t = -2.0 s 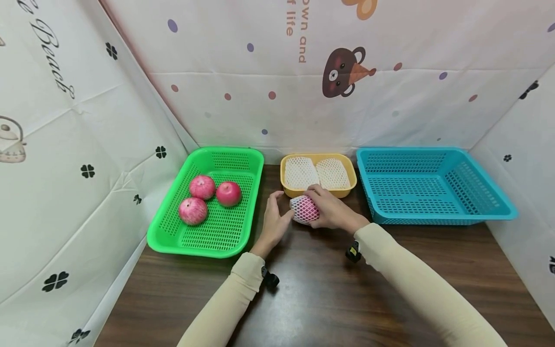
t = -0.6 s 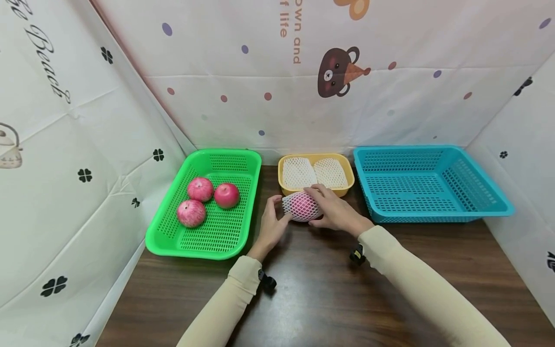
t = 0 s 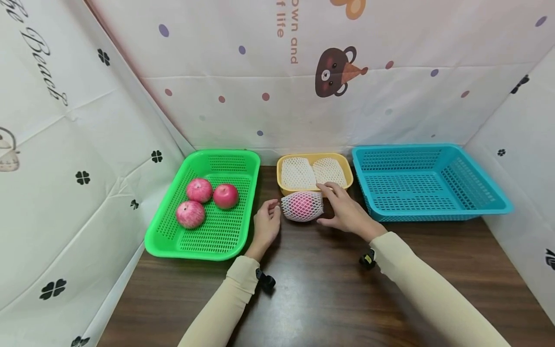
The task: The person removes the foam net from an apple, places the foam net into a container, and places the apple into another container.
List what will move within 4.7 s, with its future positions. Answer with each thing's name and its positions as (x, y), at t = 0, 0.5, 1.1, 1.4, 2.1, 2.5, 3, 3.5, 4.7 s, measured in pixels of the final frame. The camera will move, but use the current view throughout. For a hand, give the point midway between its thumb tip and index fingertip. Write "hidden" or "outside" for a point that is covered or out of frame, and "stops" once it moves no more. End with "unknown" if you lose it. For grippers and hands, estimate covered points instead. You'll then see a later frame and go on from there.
white foam net: (302, 206) (303, 206) (305, 206) (306, 205) (309, 204) (309, 204) (310, 206) stops
left hand: (280, 204) (284, 206) (290, 207) (293, 205) (300, 204) (300, 205) (301, 208) stops
right hand: (319, 204) (327, 206) (330, 207) (331, 207) (334, 209) (335, 209) (332, 207) (322, 205) (329, 202)

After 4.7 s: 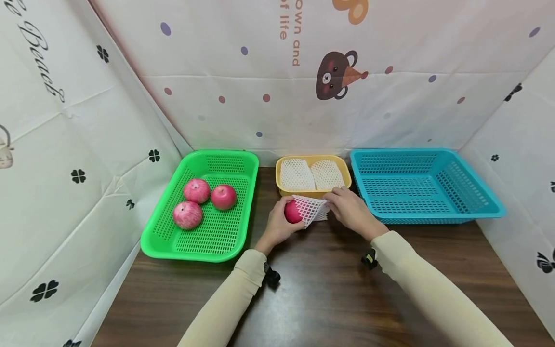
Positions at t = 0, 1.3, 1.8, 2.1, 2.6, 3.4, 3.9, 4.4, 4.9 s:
white foam net: (311, 209) (325, 199) (328, 190) (327, 185) (318, 168) (321, 163) (321, 168) stops
right hand: (327, 204) (341, 190) (340, 179) (335, 176) (332, 168) (332, 164) (334, 171) (333, 183) (320, 173)

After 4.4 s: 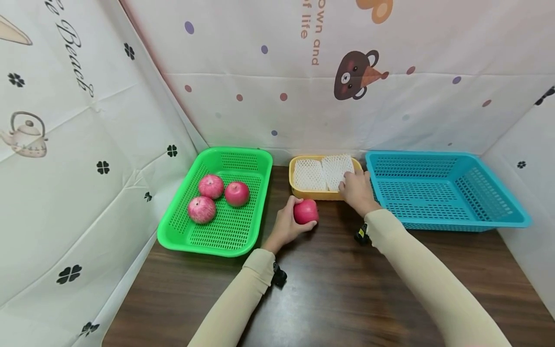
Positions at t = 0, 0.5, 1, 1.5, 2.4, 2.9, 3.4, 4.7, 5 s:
red apple: (305, 211) (305, 211) (305, 211) (305, 212) (311, 213) (314, 212) (310, 214) (291, 184) (276, 179)
left hand: (311, 213) (311, 213) (311, 213) (311, 213) (317, 214) (322, 216) (316, 214) (298, 186) (281, 179)
right hand: (348, 185) (334, 173) (328, 181) unknown

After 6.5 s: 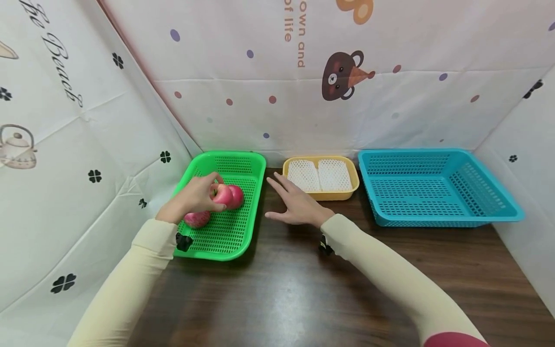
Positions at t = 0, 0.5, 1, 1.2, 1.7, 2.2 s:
red apple: (221, 196) (219, 200) (218, 204) (220, 207) (224, 212) (225, 212)
left hand: (223, 197) (221, 202) (220, 205) (223, 207) (227, 214) (228, 214)
right hand: (268, 197) (251, 205) (248, 208) stops

